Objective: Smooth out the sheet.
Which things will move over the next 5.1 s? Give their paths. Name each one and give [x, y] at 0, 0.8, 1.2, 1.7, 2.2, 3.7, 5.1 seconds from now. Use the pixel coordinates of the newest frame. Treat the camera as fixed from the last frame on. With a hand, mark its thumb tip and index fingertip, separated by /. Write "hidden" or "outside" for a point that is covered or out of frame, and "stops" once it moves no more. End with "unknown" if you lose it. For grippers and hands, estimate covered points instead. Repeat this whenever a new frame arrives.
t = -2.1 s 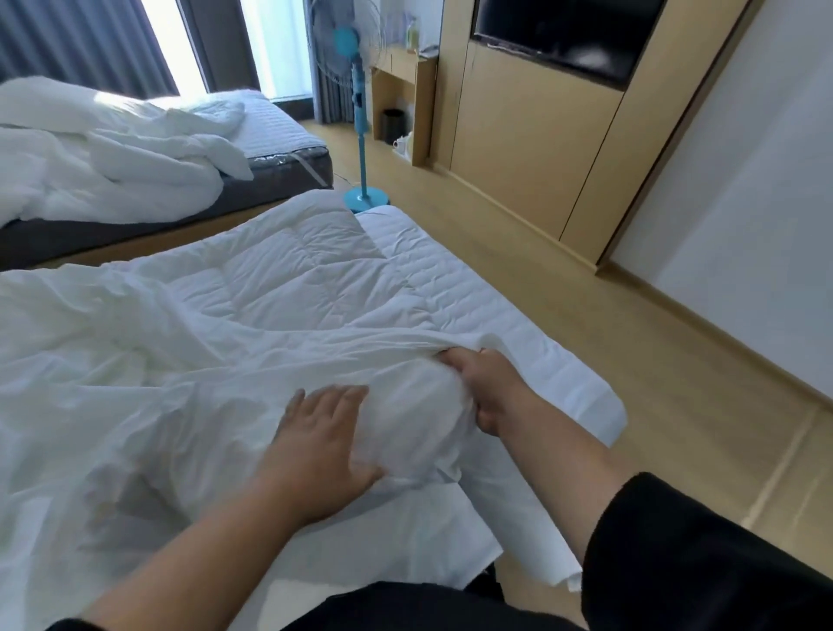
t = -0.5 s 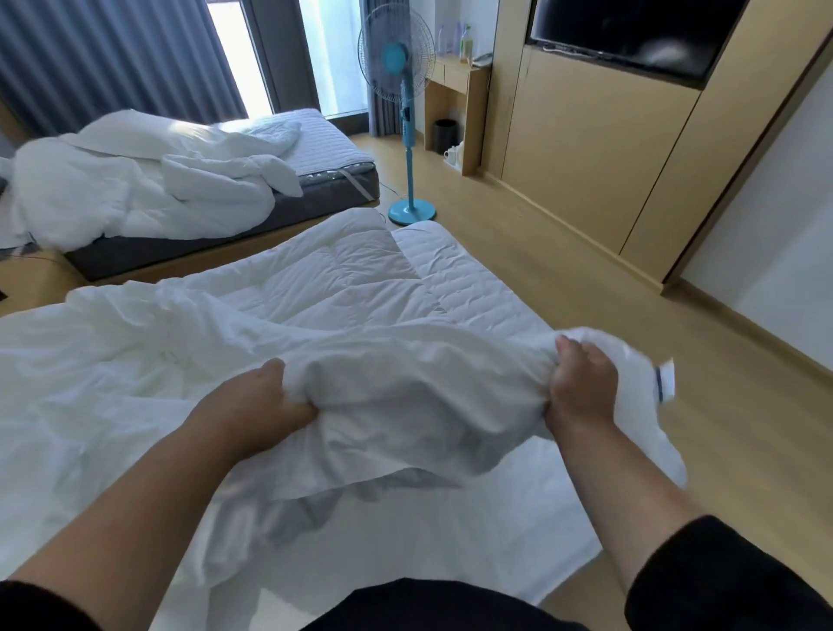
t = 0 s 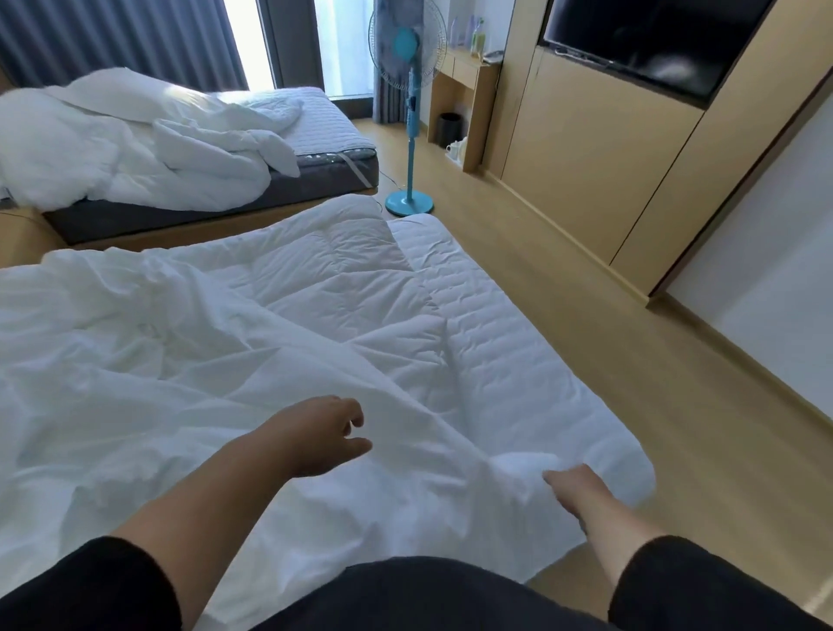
white duvet cover sheet: [208, 416] [286, 399] stops
white quilted duvet: [338, 286] [343, 253] stops
left hand: [371, 439]/[362, 421] [597, 534]/[583, 510] [812, 517]/[782, 496] outside outside [572, 140]/[561, 149] [348, 103]/[351, 112]
right hand: [542, 470]/[563, 477] [681, 566]/[682, 574] outside outside outside [594, 138]/[592, 143] [343, 90]/[344, 93]

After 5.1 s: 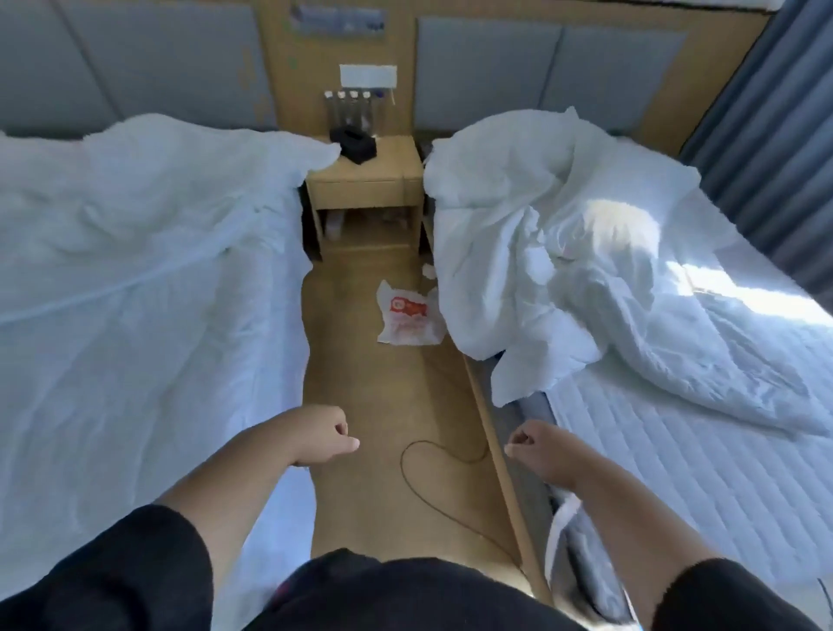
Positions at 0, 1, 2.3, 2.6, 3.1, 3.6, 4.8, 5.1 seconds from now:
white duvet cover sheet: [137, 215] [137, 215] [188, 184] [194, 187] [158, 154] [108, 141] [120, 142] [124, 155]
white quilted duvet: [117, 403] [117, 403] [117, 403] [117, 403] [153, 45] [158, 53] [148, 55] [148, 55]
left hand: [355, 440]/[334, 449] [277, 204]/[267, 213] [233, 183]/[239, 189] [241, 188]/[241, 191] [225, 130]/[215, 152] [206, 154]/[197, 165] [180, 139]/[187, 143] [182, 173]/[191, 174]
right hand: [507, 447]/[511, 453] [366, 184]/[366, 187] [236, 184]/[235, 191] [250, 174]/[271, 188] [191, 113]/[196, 123] [136, 43]/[129, 49] [154, 69]/[154, 68] [139, 53]/[141, 61]

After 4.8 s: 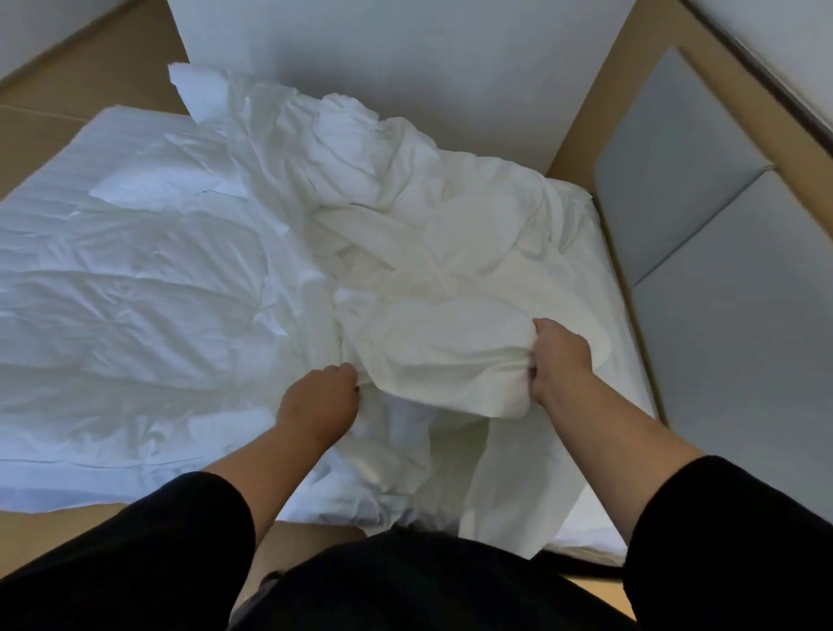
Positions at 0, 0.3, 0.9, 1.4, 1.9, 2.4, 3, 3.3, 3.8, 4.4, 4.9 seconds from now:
white duvet cover sheet: [429, 299] [412, 307] [403, 315] [337, 309] [253, 338] [302, 356] [330, 374] [336, 327] [297, 251] [252, 259] [243, 236]
white quilted duvet: [143, 325] [143, 325] [143, 325] [143, 325] outside [100, 336] [155, 342] [96, 290] outside outside [11, 222]
left hand: [343, 380]/[342, 390] [173, 390]/[175, 403] [163, 450]/[174, 420] [150, 453]/[141, 430] [149, 462]/[145, 452] [266, 459]/[262, 454] [261, 442]/[267, 446] [200, 432]/[175, 442] [38, 336]/[35, 336] [141, 372]/[138, 291] [109, 264]/[123, 278]
right hand: [527, 330]/[527, 329] [575, 302]/[582, 308] [549, 336]/[556, 344] [258, 442]/[283, 384] [219, 460]/[240, 422] [304, 502]/[324, 434] [340, 434]/[342, 428] [337, 382]/[341, 374] [400, 192]/[411, 204] [299, 171]/[285, 179] [207, 255]/[208, 189]

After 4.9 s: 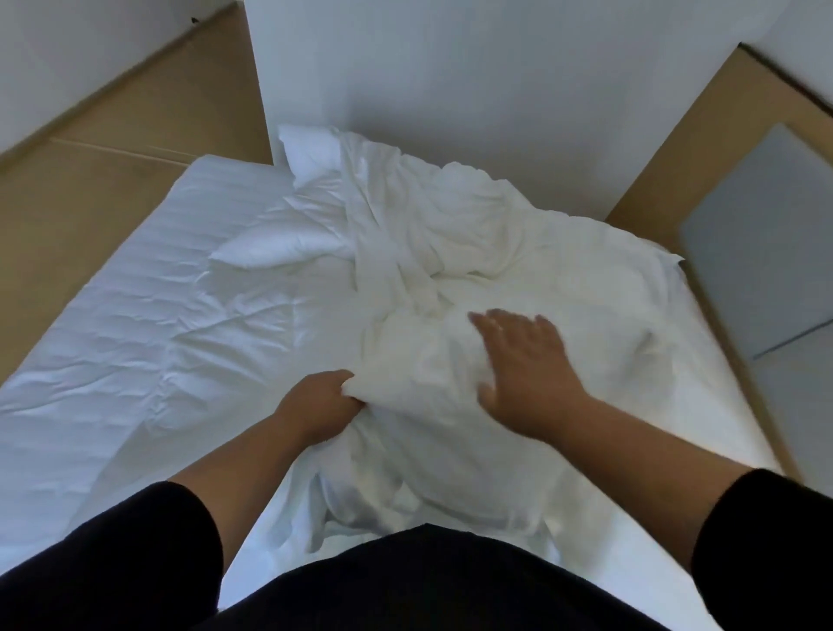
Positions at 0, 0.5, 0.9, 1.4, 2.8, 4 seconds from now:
white duvet cover sheet: [482, 351] [438, 335] [404, 334] [390, 346] [375, 323] [363, 345]
white quilted duvet: [247, 338] [215, 337] [233, 285] [238, 279] [253, 229] [230, 238]
left hand: [362, 391]/[358, 398] [258, 457]/[259, 393] [202, 425]/[193, 398] [162, 421]/[164, 425] [195, 452]/[202, 461] [215, 385]/[241, 357]
right hand: [487, 390]/[483, 316] [396, 360]/[400, 340] [424, 266]/[456, 237] [473, 260]/[493, 243] [380, 200]/[386, 195] [285, 216]/[294, 216]

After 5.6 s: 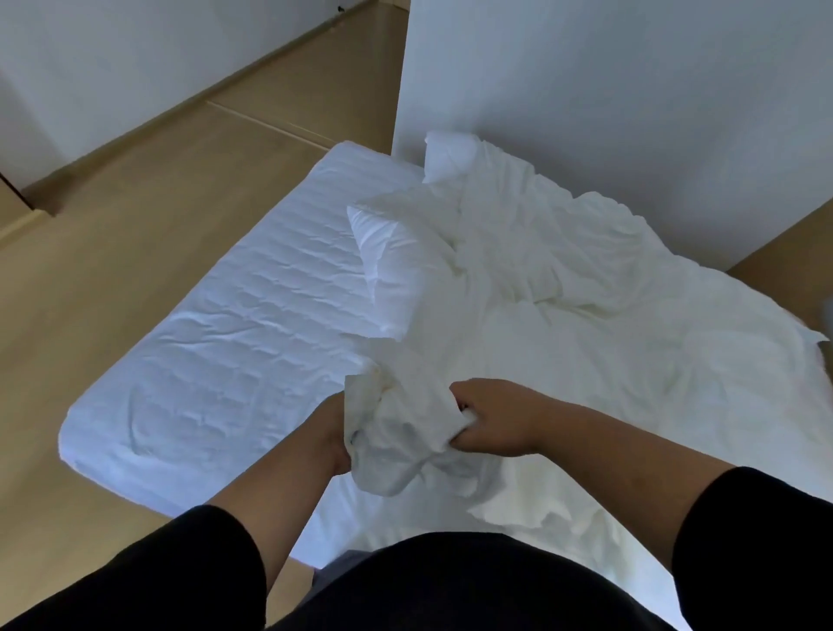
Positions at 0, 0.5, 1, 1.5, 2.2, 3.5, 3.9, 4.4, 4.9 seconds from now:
white duvet cover sheet: [560, 351] [492, 353] [505, 349] [444, 259] stops
white quilted duvet: [391, 267] [364, 243] [352, 255] [366, 282] stops
left hand: [407, 396]/[406, 408] [324, 380]/[336, 384] [362, 404]/[361, 391] [257, 485]/[265, 503] outside outside outside outside outside/[111, 3]
right hand: [454, 436]/[462, 425] [453, 267]/[482, 281] [365, 348]/[379, 345] [382, 465]/[384, 474] outside outside outside [41, 35]/[61, 53] [174, 36]/[186, 50]

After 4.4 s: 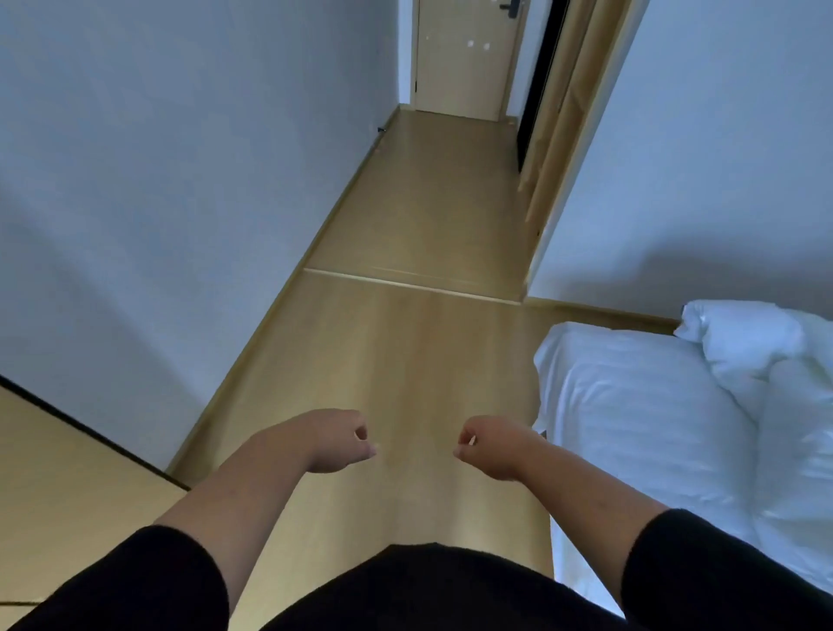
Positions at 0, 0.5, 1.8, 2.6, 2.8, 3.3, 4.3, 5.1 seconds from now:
white duvet cover sheet: [800, 429] [800, 429] [800, 429] [800, 429] outside outside outside outside
white quilted duvet: [742, 351] [742, 351] [742, 351] [742, 351] [742, 351] outside outside outside
left hand: [376, 442]/[362, 434] [421, 294]/[410, 300] [642, 165]/[635, 169] [777, 226]/[768, 230] [810, 236]/[801, 239] outside outside outside
right hand: [457, 445]/[464, 449] [499, 322]/[507, 330] [682, 212]/[681, 225] [816, 296]/[806, 311] outside outside outside outside

